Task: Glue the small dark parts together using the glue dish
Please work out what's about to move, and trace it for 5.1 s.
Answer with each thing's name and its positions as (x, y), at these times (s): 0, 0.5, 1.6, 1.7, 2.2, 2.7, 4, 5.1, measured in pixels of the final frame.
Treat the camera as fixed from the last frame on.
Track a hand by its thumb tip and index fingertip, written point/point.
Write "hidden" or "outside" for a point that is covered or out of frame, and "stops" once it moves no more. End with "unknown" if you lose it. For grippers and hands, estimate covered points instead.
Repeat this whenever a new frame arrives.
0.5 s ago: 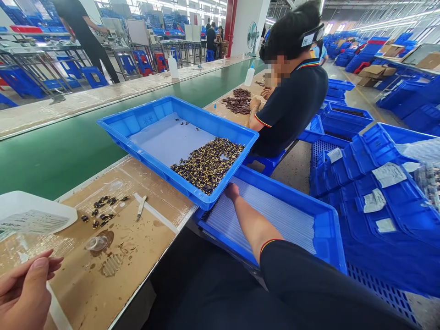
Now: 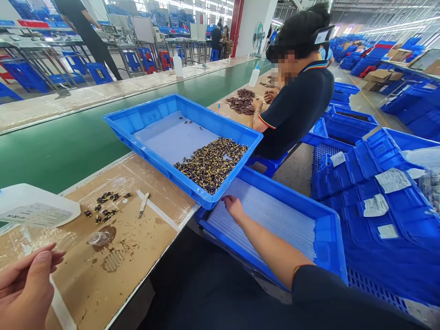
right hand: (216, 199)/(218, 204) (174, 215)/(181, 245) (128, 214)/(141, 246) (129, 213)/(142, 246) (133, 205)/(101, 205) (116, 217)/(81, 211) (123, 240)/(84, 253) (122, 228)/(72, 217)

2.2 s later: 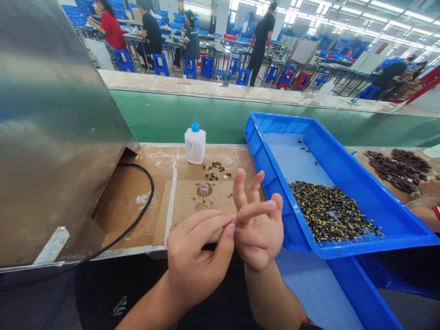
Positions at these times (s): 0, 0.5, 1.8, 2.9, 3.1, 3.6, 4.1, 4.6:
left hand: (227, 225)/(238, 221) (242, 232)/(252, 230) (240, 226)/(251, 217) (240, 234)/(250, 222) (235, 223)/(241, 221) (231, 221)/(233, 216) (232, 222)/(234, 220) (231, 223)/(237, 216)
right hand: (276, 193)/(262, 176) (264, 192)/(247, 170) (248, 209)/(256, 205) (262, 203)/(244, 170) (258, 209)/(240, 174) (280, 198)/(245, 174) (259, 200)/(240, 176) (262, 200)/(238, 173)

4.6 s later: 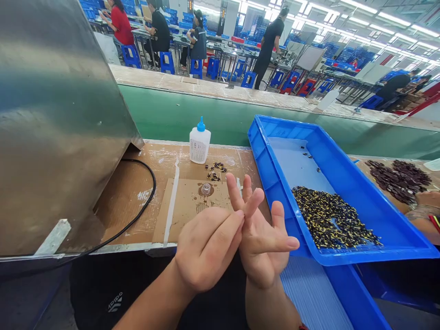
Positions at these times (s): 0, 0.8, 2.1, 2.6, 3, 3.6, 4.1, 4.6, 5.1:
left hand: (235, 224)/(242, 218) (231, 218)/(235, 219) (246, 223)/(251, 217) (246, 230)/(253, 219) (232, 218)/(239, 212) (231, 218)/(233, 212) (231, 218)/(234, 218) (232, 221)/(235, 221) (232, 218)/(238, 213)
right hand: (266, 203)/(243, 175) (273, 200)/(245, 176) (253, 203)/(236, 179) (259, 208)/(237, 175) (267, 202)/(239, 177) (280, 197)/(246, 177) (278, 198)/(244, 178) stops

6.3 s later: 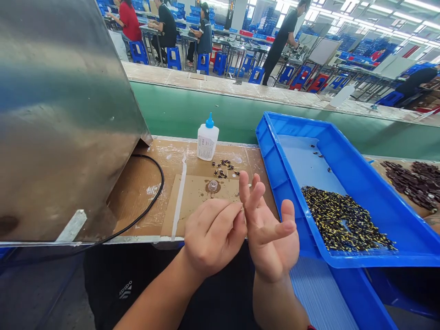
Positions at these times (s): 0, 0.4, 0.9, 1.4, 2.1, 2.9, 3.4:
left hand: (237, 212)/(243, 208) (242, 213)/(251, 205) (246, 216)/(250, 214) (247, 217)/(249, 217) (248, 217)/(255, 216) (248, 218)/(254, 216) (252, 221)/(254, 215)
right hand: (283, 205)/(254, 172) (281, 202)/(251, 174) (283, 203)/(252, 175) (300, 202)/(259, 175) (304, 206)/(263, 176) (302, 204)/(262, 176) (296, 204)/(258, 176)

